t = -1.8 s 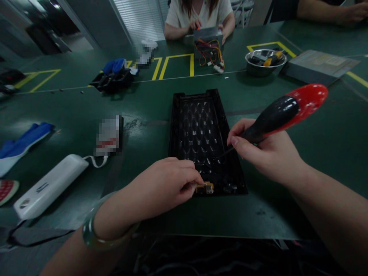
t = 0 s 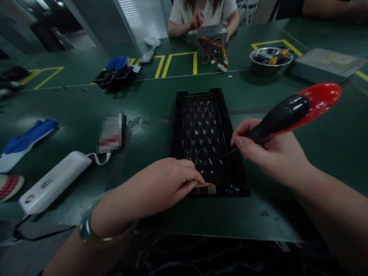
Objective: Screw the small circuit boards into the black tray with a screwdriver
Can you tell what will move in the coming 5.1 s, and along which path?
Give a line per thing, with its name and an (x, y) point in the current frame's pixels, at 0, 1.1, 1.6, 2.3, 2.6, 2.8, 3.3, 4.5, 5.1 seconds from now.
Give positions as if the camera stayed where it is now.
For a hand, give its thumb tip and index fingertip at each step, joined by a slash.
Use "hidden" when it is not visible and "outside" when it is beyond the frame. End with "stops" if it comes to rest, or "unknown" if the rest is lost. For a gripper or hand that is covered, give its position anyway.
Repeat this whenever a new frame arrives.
red and black screwdriver: (282, 120) (272, 126) (274, 125) (271, 135) (269, 136) (268, 137) (273, 137) (253, 176) (209, 198)
small yellow circuit board with USB ports: (203, 189) (198, 188) (197, 188) (196, 186) (196, 188) (197, 187) (197, 188) (187, 187) (183, 187)
left hand: (194, 183)/(204, 185) (191, 183)/(189, 188) (193, 183)/(191, 188) (194, 185)/(194, 186) (192, 184)/(195, 187) (194, 185)/(196, 186) (194, 185)/(198, 187) (189, 134)/(193, 133) (187, 135)/(195, 131)
right hand: (234, 142)/(234, 145) (233, 140)/(234, 144) (233, 141)/(233, 145) (235, 142)/(234, 146) (236, 143)/(236, 148) (233, 146)/(234, 149) (237, 142)/(238, 146) (225, 171)/(216, 166) (201, 183)/(197, 185)

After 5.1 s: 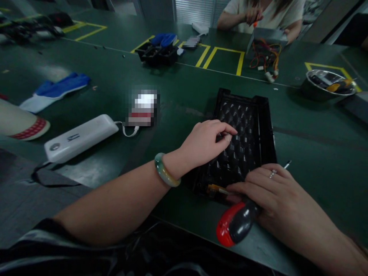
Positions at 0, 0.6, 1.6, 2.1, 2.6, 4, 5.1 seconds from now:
red and black screwdriver: (246, 212) (242, 213) (247, 213) outside outside (321, 189) (321, 204)
right hand: (237, 193)/(231, 193) (231, 190)/(229, 193) (246, 197)/(225, 191) outside (332, 177)/(307, 184) (282, 180)/(267, 178) (276, 186)/(270, 194)

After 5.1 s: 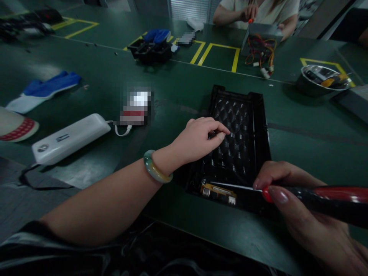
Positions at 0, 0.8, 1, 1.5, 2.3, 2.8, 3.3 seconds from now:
red and black screwdriver: (311, 199) (342, 204) hidden hidden (300, 165) (272, 155) (274, 147)
left hand: (223, 135)/(228, 136) (205, 179)/(202, 179) (206, 179)/(203, 179) (206, 178)/(203, 178) (204, 179)/(204, 175) unknown
right hand: (266, 182)/(261, 191) (276, 183)/(268, 184) (275, 172)/(271, 162) (257, 176)/(266, 163) (225, 189)/(233, 177) (239, 190)/(233, 158) (274, 170)/(265, 99)

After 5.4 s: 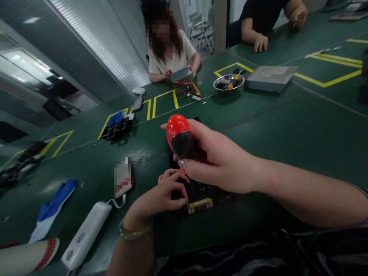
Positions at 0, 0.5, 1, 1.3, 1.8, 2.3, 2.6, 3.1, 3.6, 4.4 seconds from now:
red and black screwdriver: (181, 144) (181, 146) (185, 142) (190, 134) (191, 137) (188, 154) (187, 161) (190, 158) (188, 162) (187, 160)
left hand: (185, 201)/(185, 200) (187, 193)/(184, 194) (187, 190)/(185, 177) (188, 186)/(184, 179) (194, 189)/(194, 189) (187, 178)/(191, 178) (184, 174)/(183, 172) (191, 184)/(191, 177) (202, 195)/(202, 188) (208, 196)/(207, 185)
right hand: (184, 163)/(167, 138) (183, 158)/(178, 147) (183, 151)/(178, 139) (185, 141)/(182, 125) (190, 149)/(185, 136) (190, 163)/(188, 152) (193, 172)/(189, 161) (193, 169)/(190, 158) (195, 172)/(189, 163) (195, 171)/(189, 161)

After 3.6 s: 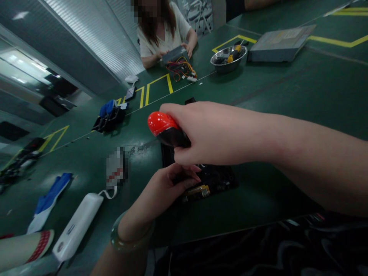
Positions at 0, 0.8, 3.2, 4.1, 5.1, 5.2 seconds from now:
red and black screwdriver: (171, 136) (170, 134) hidden (217, 137) (215, 139) (222, 134)
left hand: (196, 180)/(196, 173) (204, 182)/(203, 170) (197, 183)/(205, 166) stops

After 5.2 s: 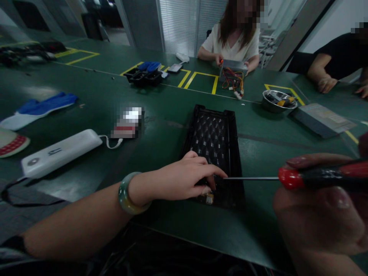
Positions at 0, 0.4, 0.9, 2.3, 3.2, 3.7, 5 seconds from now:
red and black screwdriver: (325, 177) (324, 167) (262, 158) (353, 184) (347, 185) (337, 182) (329, 191)
left hand: (211, 191)/(228, 180) (209, 172)/(218, 173) (201, 157)/(208, 150) (214, 191)/(220, 193) (216, 198)/(222, 196) stops
right hand: (320, 182)/outside (326, 168)/outside (241, 167)/(256, 150) (329, 183)/outside (285, 191)/(300, 178) (280, 194)/(288, 198) (275, 199)/(302, 148)

